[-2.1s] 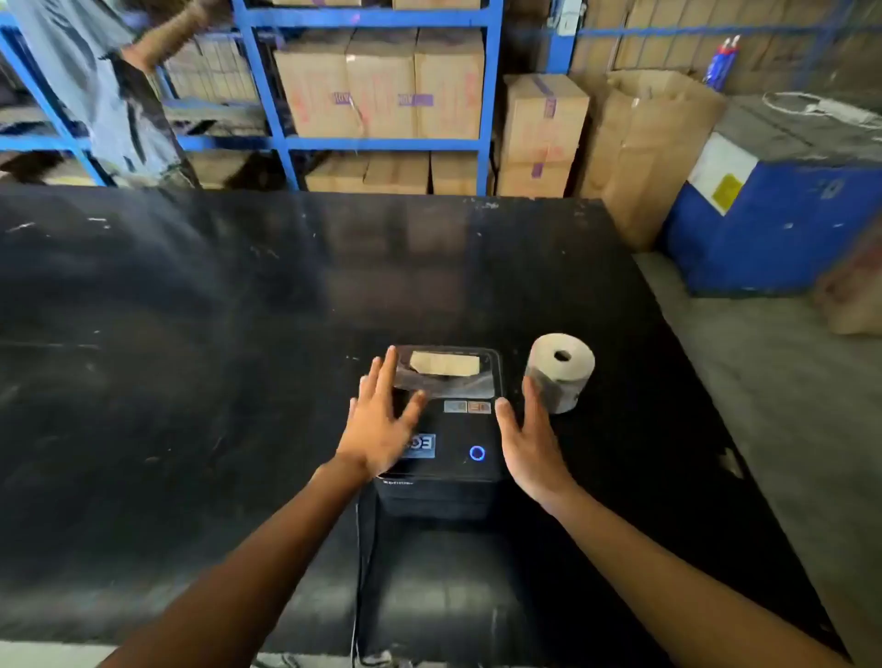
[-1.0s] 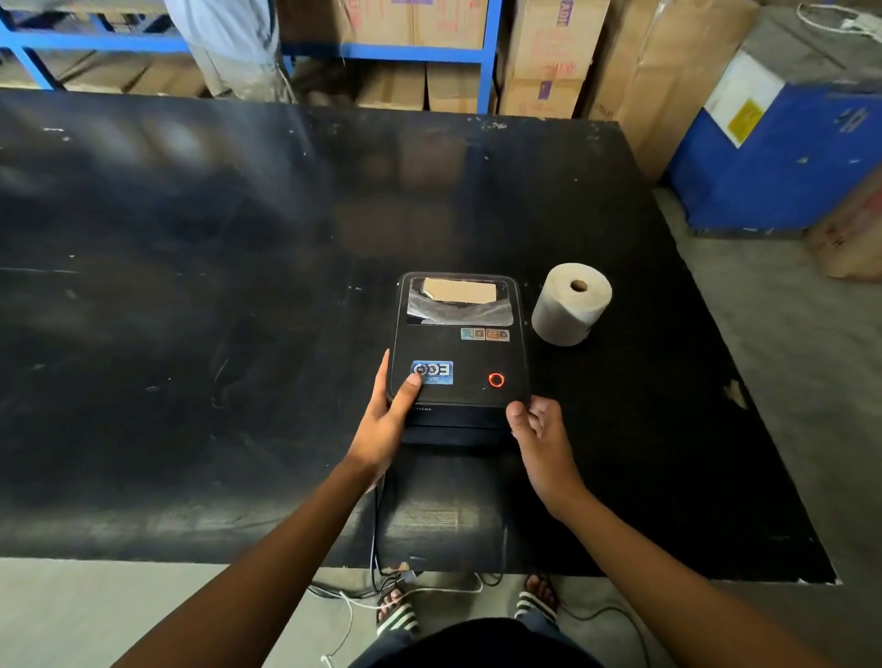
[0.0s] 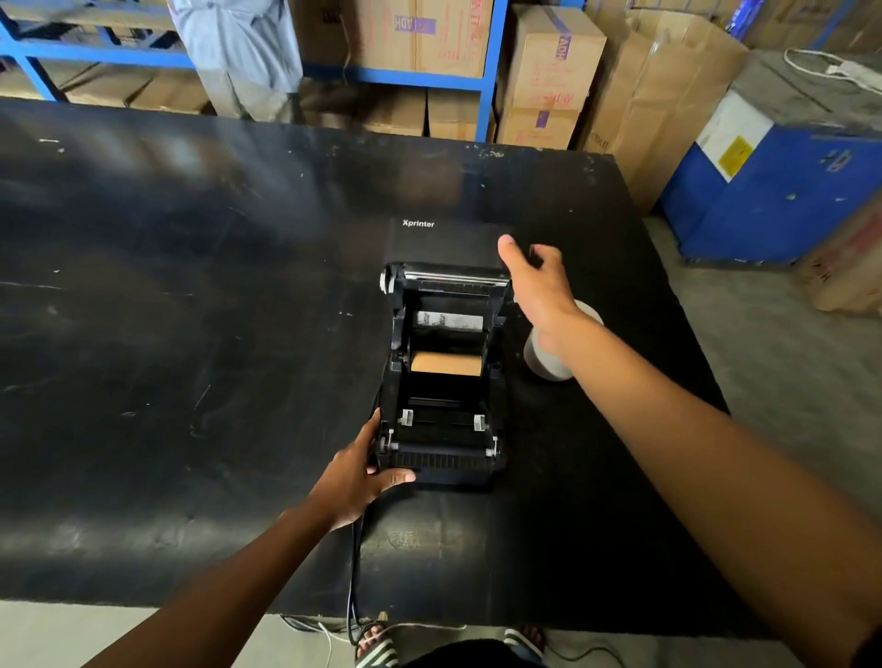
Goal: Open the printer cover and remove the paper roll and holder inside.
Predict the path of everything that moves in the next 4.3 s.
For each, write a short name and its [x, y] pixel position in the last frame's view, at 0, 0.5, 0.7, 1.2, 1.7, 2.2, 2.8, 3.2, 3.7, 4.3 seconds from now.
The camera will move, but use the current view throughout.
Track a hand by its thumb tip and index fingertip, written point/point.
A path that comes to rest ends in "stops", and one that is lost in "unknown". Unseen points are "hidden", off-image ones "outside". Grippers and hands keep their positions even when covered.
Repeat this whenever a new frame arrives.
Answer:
black label printer cover: [448, 269] [455, 252] stops
brown cardboard roll core: [446, 364] [446, 364] [446, 364] [448, 361] [542, 309] [650, 382] [641, 400] [572, 363] [600, 458] [598, 455]
black roll holder spindle: hidden hidden hidden [452, 358] [554, 305] [669, 383] [657, 400] [685, 406] [677, 416] [664, 393]
flat black holder guide plate: hidden [407, 361] [407, 361] [411, 357] [470, 316] [500, 373] [532, 432] [550, 468] stops
flat black holder guide plate: hidden [486, 362] [486, 362] [486, 360] [587, 310] [692, 392] [668, 414] [691, 434] [692, 437] [669, 413]
left hand: [416, 475]/[386, 406] [351, 457]/[377, 409] [368, 385]/[377, 351] [407, 369]/[402, 346] [469, 310]/[467, 312] [571, 451]/[552, 436] [639, 409]/[633, 405] [568, 360]/[562, 368] [608, 446]/[572, 434] [625, 386]/[617, 382]
right hand: [505, 234]/[521, 247] [527, 312]/[527, 293] [495, 372]/[490, 356] [487, 369]/[487, 360] [590, 311]/[581, 309] [692, 394]/[682, 387] [669, 418]/[654, 409] [689, 427]/[682, 422] [690, 437]/[674, 429] [671, 402]/[655, 396]

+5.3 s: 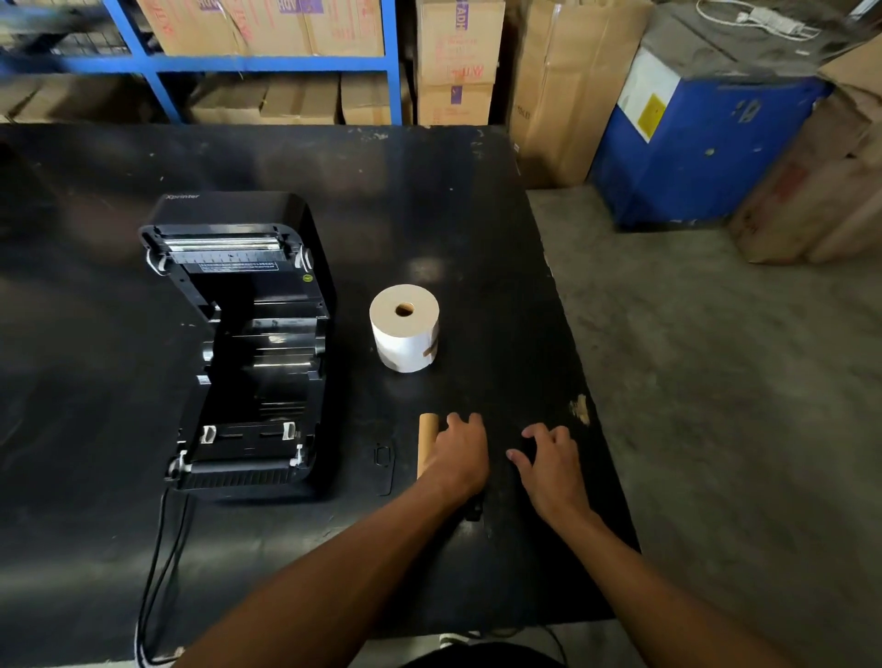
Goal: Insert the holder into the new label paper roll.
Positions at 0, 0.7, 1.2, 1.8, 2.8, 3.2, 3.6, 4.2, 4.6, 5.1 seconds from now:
white label paper roll: [405, 326] [413, 328] [409, 327] [360, 329] [313, 354] [320, 387] [318, 403] [313, 395] [295, 385] [291, 394]
black roll holder spindle: [474, 493] [473, 472] [473, 472] [473, 472] [473, 472] [473, 472] [472, 440] [470, 393] [374, 387] [368, 398]
brown tape strip: [431, 350] [426, 330] [421, 313] [353, 335] [367, 544] [370, 573] stops
left hand: [486, 453]/[476, 423] [448, 327]/[411, 283] [391, 294]/[390, 286] [329, 282]/[338, 280] [269, 317]/[285, 321] [275, 351]/[293, 348] [268, 367]/[297, 369] [252, 367]/[293, 374] [234, 353]/[271, 358] [239, 356]/[265, 344]
right hand: [509, 449]/[523, 431] [442, 361]/[427, 342] [453, 276]/[427, 284] [350, 310]/[355, 276] [370, 528]/[375, 518] [378, 540]/[384, 542] [432, 459]/[431, 453] [464, 419]/[480, 395] [388, 413]/[376, 378] [378, 407]/[358, 381]

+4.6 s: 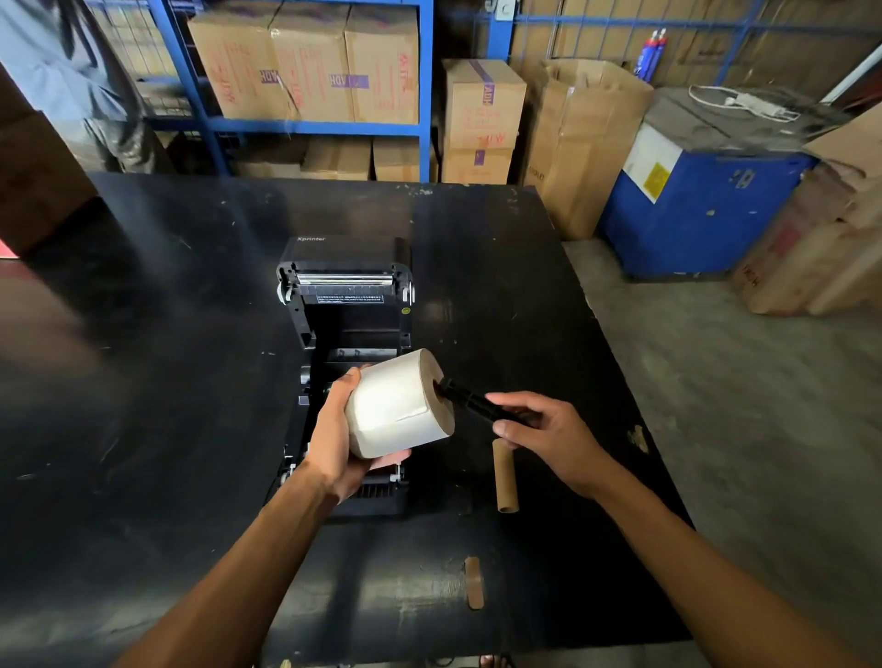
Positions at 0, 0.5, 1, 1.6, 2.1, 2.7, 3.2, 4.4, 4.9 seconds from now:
white label paper roll: [398, 404] [392, 412] [404, 411] [414, 411] [422, 417] [426, 416] [426, 415] [472, 395] [544, 365]
black roll holder spindle: [482, 404] [480, 413] [470, 406] [462, 404] [470, 410] [478, 411] [475, 405] hidden [523, 344]
flat black holder guide plate: hidden hidden hidden hidden [594, 482] [492, 404] [472, 404] hidden hidden
left hand: [360, 371]/[385, 378] [363, 374]/[376, 366] [372, 374]/[391, 367] [383, 376]/[402, 375] [388, 382]/[406, 381] [395, 378]/[414, 385] [392, 379]/[414, 391] [471, 356]/[446, 347] [475, 459]/[449, 434]
right hand: [496, 427]/[485, 396] [489, 421]/[470, 398] [480, 410]/[459, 381] [544, 405]/[544, 386] [576, 489]/[584, 466] [499, 408]/[482, 395] [482, 416]/[479, 385] [501, 381]/[498, 385] [591, 368]/[565, 367]

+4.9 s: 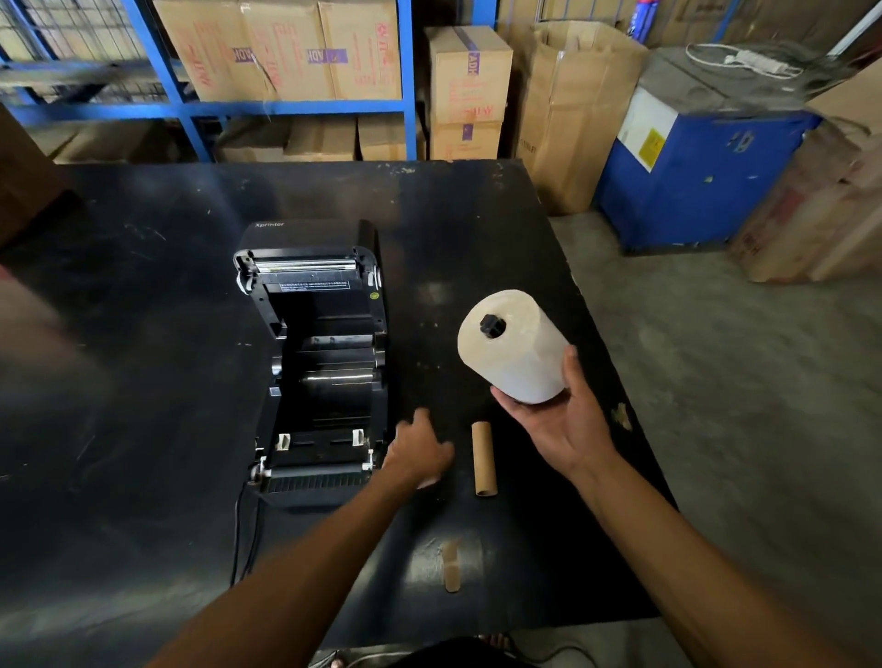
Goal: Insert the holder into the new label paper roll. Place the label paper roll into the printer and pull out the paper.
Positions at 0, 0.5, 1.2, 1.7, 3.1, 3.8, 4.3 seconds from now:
white label paper roll: [515, 347] [524, 368] [502, 369] [454, 361] [322, 379] [324, 385] [316, 384]
black roll holder spindle: [493, 326] [500, 350] [464, 352] hidden hidden hidden hidden
flat black holder guide plate: hidden [437, 472] [473, 342] [408, 344] [282, 380] hidden hidden
left hand: [451, 445]/[426, 420] [453, 447]/[423, 426] [467, 366]/[468, 337] [432, 339]/[416, 344] [300, 389]/[298, 373] [298, 400]/[275, 403] [295, 411]/[284, 410]
right hand: [562, 349]/[538, 348] [573, 370]/[548, 368] [543, 366]/[515, 365] [484, 354]/[489, 350] [334, 394]/[354, 376] [349, 407]/[359, 401] [333, 406]/[344, 409]

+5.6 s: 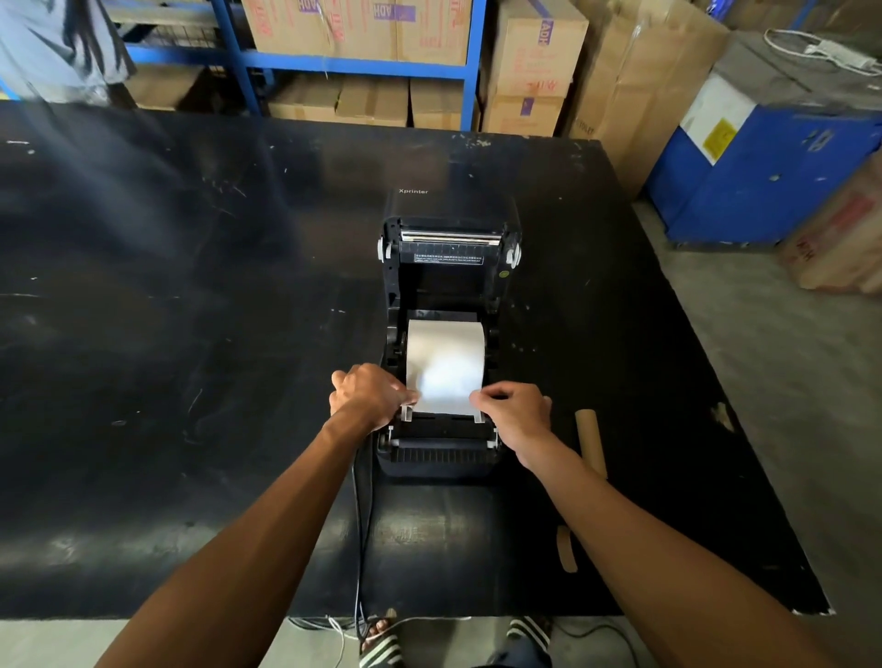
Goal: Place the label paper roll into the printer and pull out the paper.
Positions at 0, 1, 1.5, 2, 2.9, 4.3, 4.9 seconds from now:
left hand: [417, 388]/[402, 389] [420, 396]/[409, 399] [419, 397]/[408, 398] [410, 388]/[400, 386] [421, 425]/[418, 425] [406, 529]/[416, 524] [387, 428]/[373, 392]
right hand: [473, 391]/[471, 395] [469, 396]/[472, 404] [481, 394]/[476, 395] [468, 427]/[467, 410] [474, 426]/[473, 425] [464, 523]/[475, 525] [465, 434]/[495, 451]

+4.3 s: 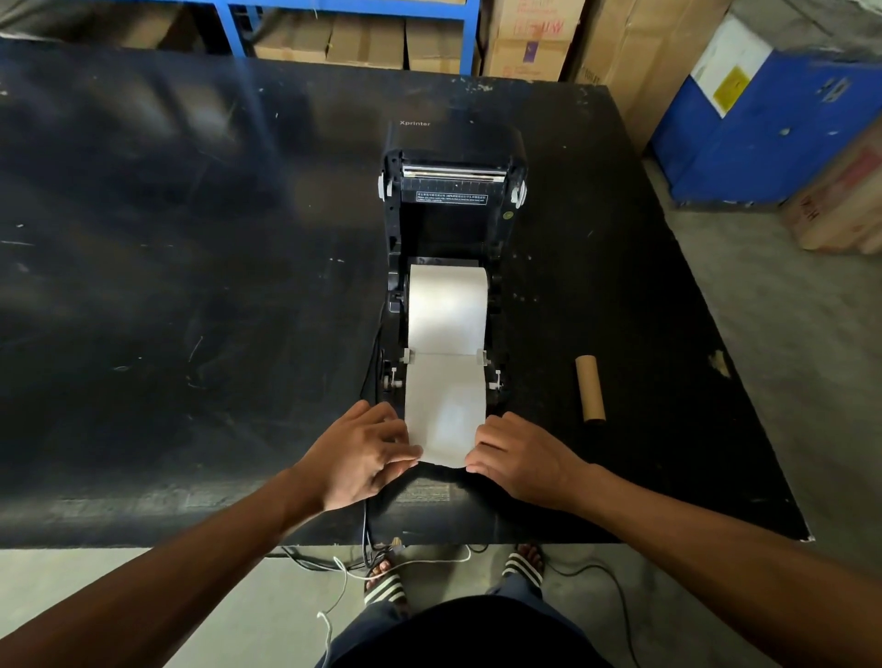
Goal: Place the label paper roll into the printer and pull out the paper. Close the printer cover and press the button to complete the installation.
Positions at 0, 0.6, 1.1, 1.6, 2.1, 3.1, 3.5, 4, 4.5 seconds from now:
black label printer cover: [453, 182] [453, 182] [449, 185] [454, 257] [450, 311] stops
left hand: [411, 463]/[421, 460] [391, 370]/[375, 337] [390, 370]/[379, 336] [359, 332]/[386, 343] [374, 334]/[414, 344] [400, 376]/[406, 365] [399, 372]/[407, 362] stops
right hand: [467, 458]/[477, 461] [469, 372]/[499, 388] [513, 134]/[516, 175] [536, 250]/[529, 243] [509, 339]/[517, 314] [494, 369]/[491, 351] stops

